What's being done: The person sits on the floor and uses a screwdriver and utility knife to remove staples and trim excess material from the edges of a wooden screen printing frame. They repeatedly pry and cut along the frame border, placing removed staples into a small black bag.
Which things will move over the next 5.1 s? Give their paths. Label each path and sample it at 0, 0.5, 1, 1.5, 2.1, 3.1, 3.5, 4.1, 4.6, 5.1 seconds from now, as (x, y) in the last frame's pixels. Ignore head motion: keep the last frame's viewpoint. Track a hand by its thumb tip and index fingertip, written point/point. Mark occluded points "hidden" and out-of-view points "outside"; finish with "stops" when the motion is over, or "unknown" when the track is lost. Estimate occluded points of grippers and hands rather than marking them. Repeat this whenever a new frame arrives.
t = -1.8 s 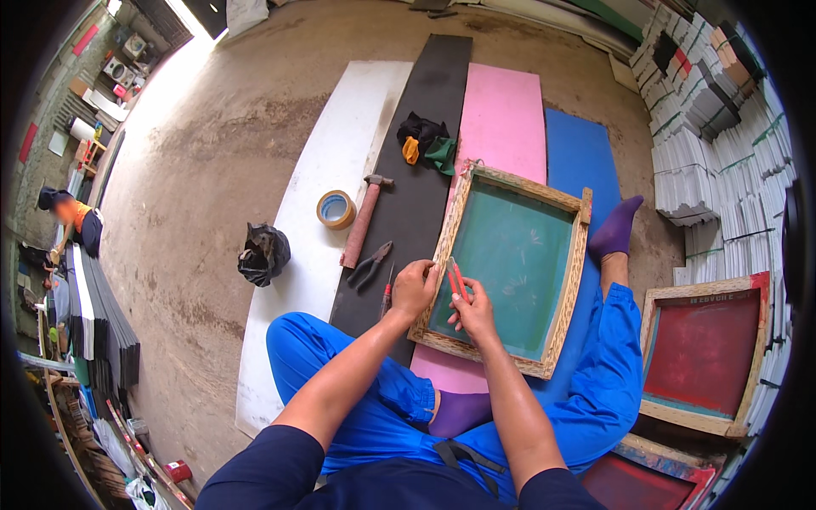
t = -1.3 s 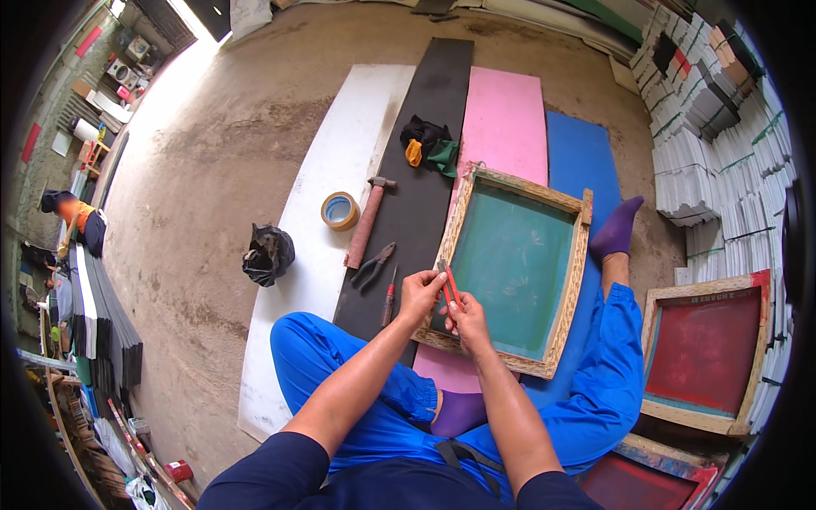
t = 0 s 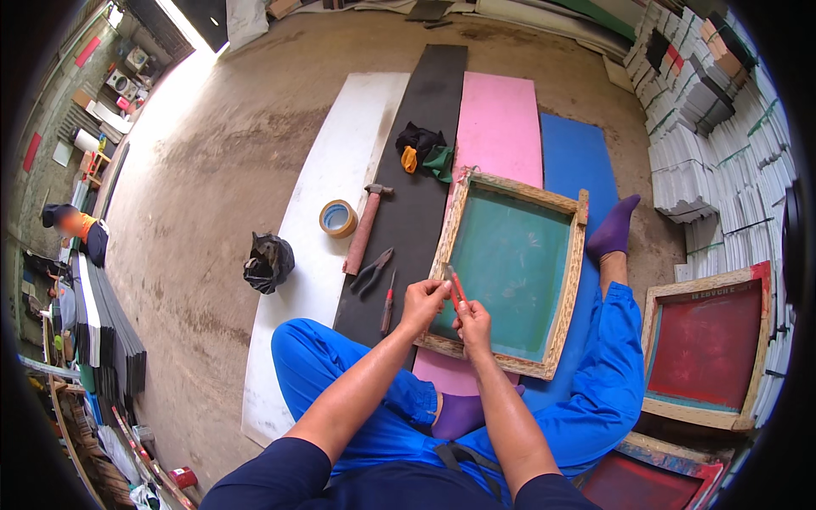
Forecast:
red utility knife: (458, 288) (468, 270) (460, 266) (455, 266) (453, 266) (451, 266) (451, 268) (451, 270) (450, 275) (448, 277)
left hand: (446, 280)/(446, 285) (445, 252)/(436, 251) (438, 248)/(432, 249) (436, 249)/(431, 252) (434, 248)/(429, 251) (435, 226)/(427, 230) (441, 232)/(433, 234) stops
right hand: (463, 300)/(458, 307) (472, 283)/(467, 293) (465, 277)/(462, 281) (461, 277)/(459, 277) (460, 277)/(457, 276) (462, 274)/(459, 272) (461, 277)/(459, 275) (461, 277)/(459, 274) (462, 282)/(460, 279) (461, 284)/(457, 281)

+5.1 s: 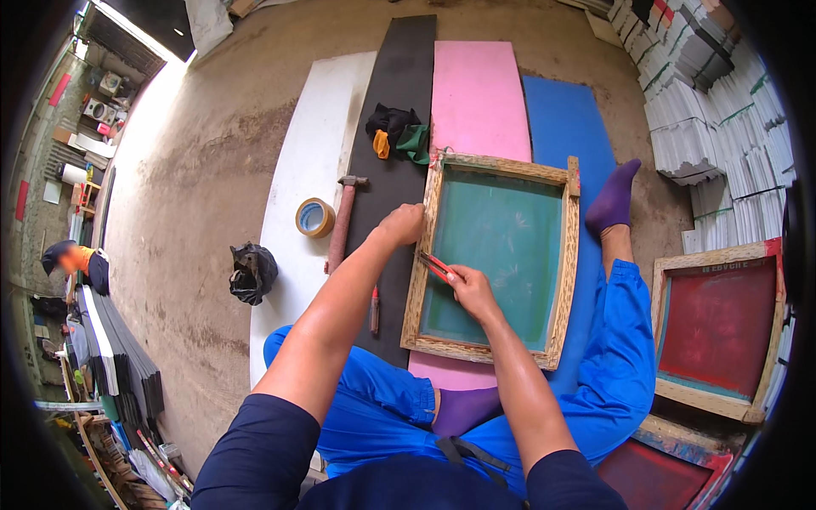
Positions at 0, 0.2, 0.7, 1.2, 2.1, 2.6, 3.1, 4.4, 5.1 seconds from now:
red utility knife: (436, 266) (436, 267) (438, 275) (438, 281) (446, 302) (476, 297) (470, 299) (403, 288) (405, 286)
left hand: (421, 220)/(417, 218) (422, 220)/(418, 218) (423, 218)/(418, 218) (423, 221)/(419, 219) (431, 226)/(416, 223) (426, 247)/(413, 251) (412, 215)/(409, 226) (398, 123)/(398, 140) (393, 112)/(396, 126)
right hand: (450, 273)/(447, 269) (451, 276)/(447, 272) (450, 281)/(447, 277) (450, 287)/(447, 282) (457, 304)/(452, 303) (482, 309)/(482, 303) (475, 316)/(479, 306) (416, 310)/(422, 295) (415, 306)/(424, 292)

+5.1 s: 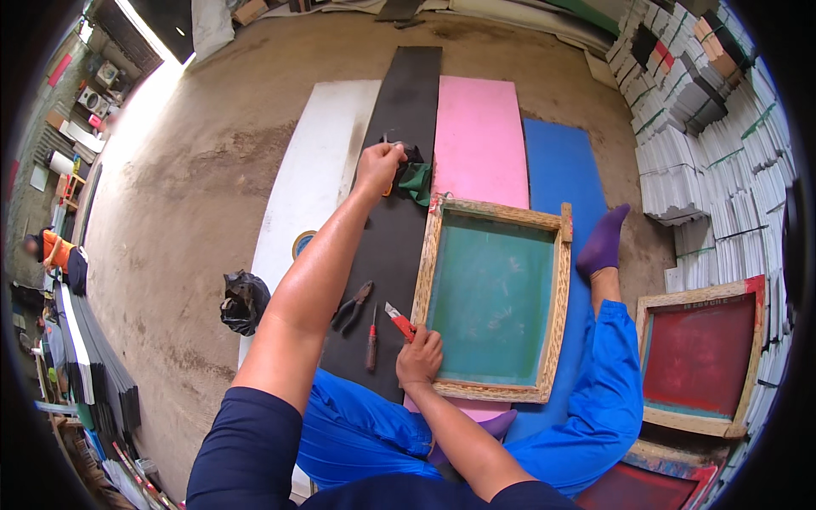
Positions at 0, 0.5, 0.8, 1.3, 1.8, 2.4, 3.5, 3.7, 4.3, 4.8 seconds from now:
red utility knife: (402, 323) (410, 319) (414, 316) (386, 303) (350, 291) (307, 303) (303, 310) stops
red-handled screwdriver: (372, 340) (372, 340) (372, 340) (372, 340) (372, 340) hidden (454, 342) (474, 350) (514, 323) (508, 324)
wooden frame with green screen: (491, 297) (494, 294) (488, 295) (485, 298) (485, 298) (485, 298) (488, 305) (479, 288) (472, 282) (469, 280)
left hand: (401, 149)/(402, 162) (260, 247)/(264, 245) (245, 294)/(240, 291) (255, 287)/(249, 284) (250, 287)/(245, 292) (314, 294)/(311, 298) (429, 351)/(407, 344) (410, 328)/(393, 321) (394, 326)/(374, 323) (379, 304)/(364, 297)
right hand: (409, 341)/(419, 329) (416, 331)/(423, 320) (418, 321)/(429, 317) (396, 307)/(400, 318) (360, 303)/(358, 302) (339, 310)/(350, 300) (451, 338)/(459, 336) (473, 352)/(481, 349) (519, 327)/(523, 315) (511, 331)/(516, 317)

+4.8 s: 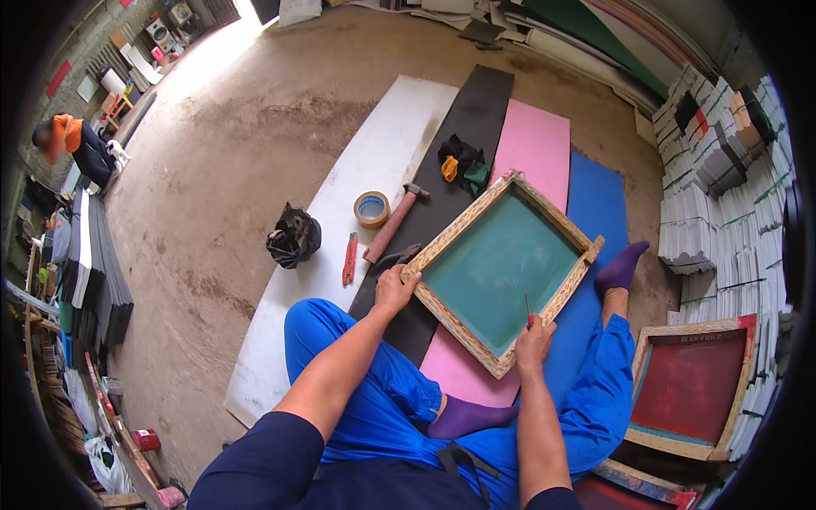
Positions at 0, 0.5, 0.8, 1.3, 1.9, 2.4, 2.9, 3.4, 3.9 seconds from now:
red-handled screwdriver: (529, 316) (521, 327) (524, 323) (497, 342) (488, 337) (476, 330) (466, 328) (457, 322) (463, 326)
wooden frame with green screen: (502, 272) (502, 276) (506, 275) (512, 289) stops
left hand: (417, 275)/(404, 267) (421, 277)/(398, 269) (443, 303)/(410, 275) (447, 292)/(437, 270) (440, 290)/(434, 272) (435, 324)/(418, 314) (429, 319)/(420, 308) (418, 310)/(417, 310) (416, 314)/(418, 308)
right hand: (528, 327)/(534, 316) (518, 334)/(525, 329) (521, 330)/(527, 326) (496, 345)/(501, 345) (482, 334)/(486, 338) (476, 336)/(487, 338) (470, 336)/(482, 339) (458, 331)/(467, 332) (457, 331)/(464, 331)

